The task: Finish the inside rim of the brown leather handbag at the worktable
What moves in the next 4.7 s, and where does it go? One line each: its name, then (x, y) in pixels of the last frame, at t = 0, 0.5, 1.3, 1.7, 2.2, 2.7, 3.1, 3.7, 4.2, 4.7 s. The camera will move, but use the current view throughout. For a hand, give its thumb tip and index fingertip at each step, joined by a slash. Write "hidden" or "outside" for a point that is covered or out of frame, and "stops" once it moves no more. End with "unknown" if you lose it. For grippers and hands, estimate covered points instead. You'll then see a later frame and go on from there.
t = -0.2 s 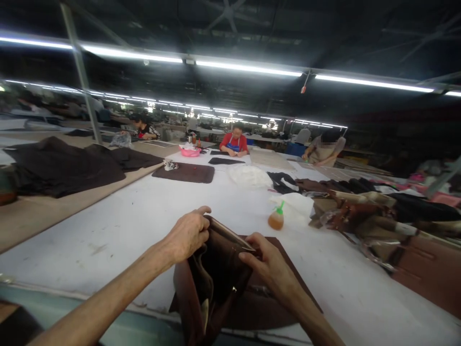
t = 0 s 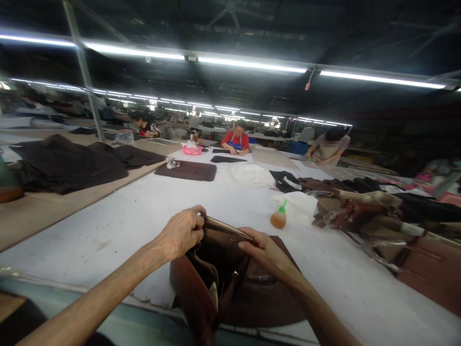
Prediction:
brown leather handbag: (210, 277) (208, 274) (209, 270) (208, 270) (211, 266) stops
left hand: (197, 234)/(191, 238) (201, 230)/(195, 234) (201, 223)/(196, 232) (202, 228)/(195, 236) (204, 227)/(198, 237) (201, 223)/(195, 231) (202, 221)/(198, 227) (202, 224)/(196, 229) (197, 219)/(194, 223) (195, 221)/(196, 219)
right hand: (242, 246)/(234, 234) (239, 238)/(230, 234) (234, 242)/(233, 230) (233, 233)/(236, 237) (234, 236)/(236, 230) (235, 228)/(238, 236) stops

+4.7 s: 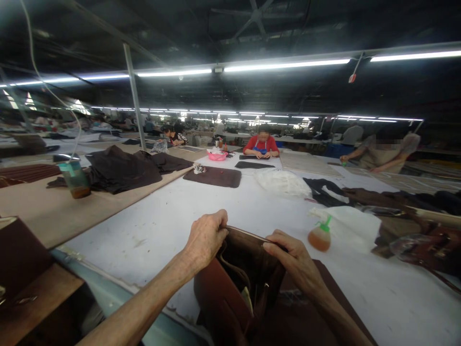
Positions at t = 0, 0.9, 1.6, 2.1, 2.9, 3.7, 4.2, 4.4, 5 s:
left hand: (221, 233)/(222, 231) (237, 238)/(246, 241) (239, 238)/(247, 243) (253, 244)/(260, 248) (253, 247)/(258, 255) (253, 239)/(254, 245) (254, 239)/(256, 246) (254, 240)/(257, 245) (251, 238)/(253, 246)
right hand: (265, 243)/(269, 255) (268, 247)/(269, 257) (268, 248)/(270, 256) (267, 251)/(267, 254) (265, 254)/(265, 253) (265, 246)/(264, 251) stops

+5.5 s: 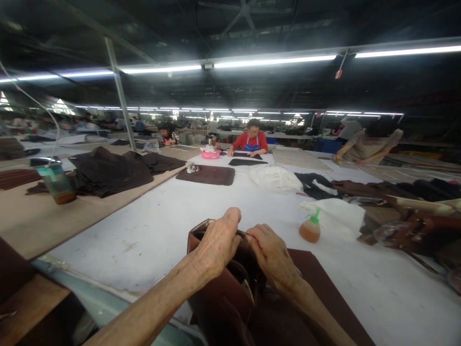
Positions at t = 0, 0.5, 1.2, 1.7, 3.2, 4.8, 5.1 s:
brown leather handbag: (227, 284) (222, 282) (218, 285) (212, 289) (202, 299) (179, 328) (183, 336)
left hand: (234, 237)/(239, 226) (199, 236)/(214, 234) (200, 238)/(215, 237) (185, 241)/(190, 241) (175, 245)/(190, 249) (152, 269)/(174, 245) (181, 269)/(194, 267)
right hand: (250, 236)/(247, 243) (248, 236)/(244, 243) (220, 231)/(224, 241) (212, 231)/(218, 241) (193, 241)/(195, 237) (218, 263)/(229, 270) (222, 265)/(233, 273)

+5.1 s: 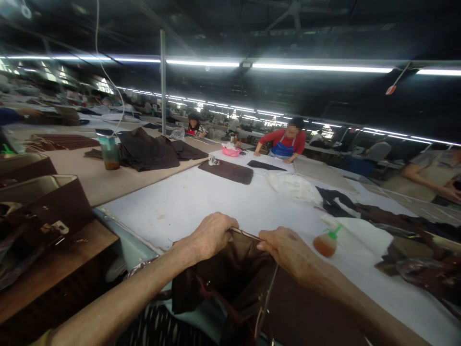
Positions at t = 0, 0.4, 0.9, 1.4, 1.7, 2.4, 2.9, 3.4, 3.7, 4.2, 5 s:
brown leather handbag: (228, 284) (227, 282) (227, 282) (229, 286) (228, 287) (228, 292) (226, 287) (218, 284) (218, 287) (217, 288) (215, 294)
left hand: (226, 238)/(235, 240) (234, 238)/(236, 235) (233, 236)/(237, 237) (237, 236)/(246, 241) (241, 239)/(245, 244) (237, 243)/(243, 242) (209, 261)/(211, 253) (206, 250)/(206, 249) (205, 253)/(207, 253) (184, 266)/(189, 251) (182, 257)/(184, 264)
right hand: (259, 244)/(266, 253) (262, 243)/(267, 252) (260, 242)/(267, 251) (259, 244)/(265, 245) (250, 240)/(258, 253) (246, 244)/(242, 241) (234, 240)/(242, 248) (227, 234)/(236, 243) (218, 237)/(229, 247) (220, 238)/(234, 246) (201, 247)/(218, 255)

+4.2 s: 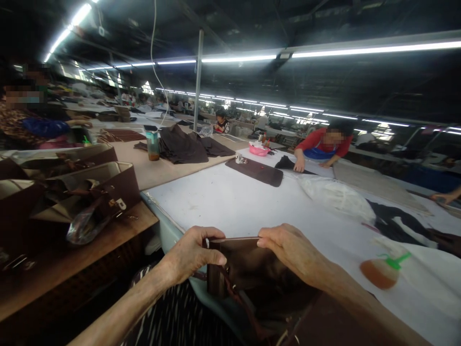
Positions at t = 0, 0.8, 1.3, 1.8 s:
brown leather handbag: (259, 290) (258, 296) (254, 301) (258, 296)
left hand: (227, 261)/(229, 247) (225, 251)/(224, 258) (224, 249)/(225, 260) (227, 249)/(221, 268)
right hand: (260, 239)/(276, 251) (241, 244)/(259, 257) (233, 246)/(246, 260) (264, 248)/(274, 256)

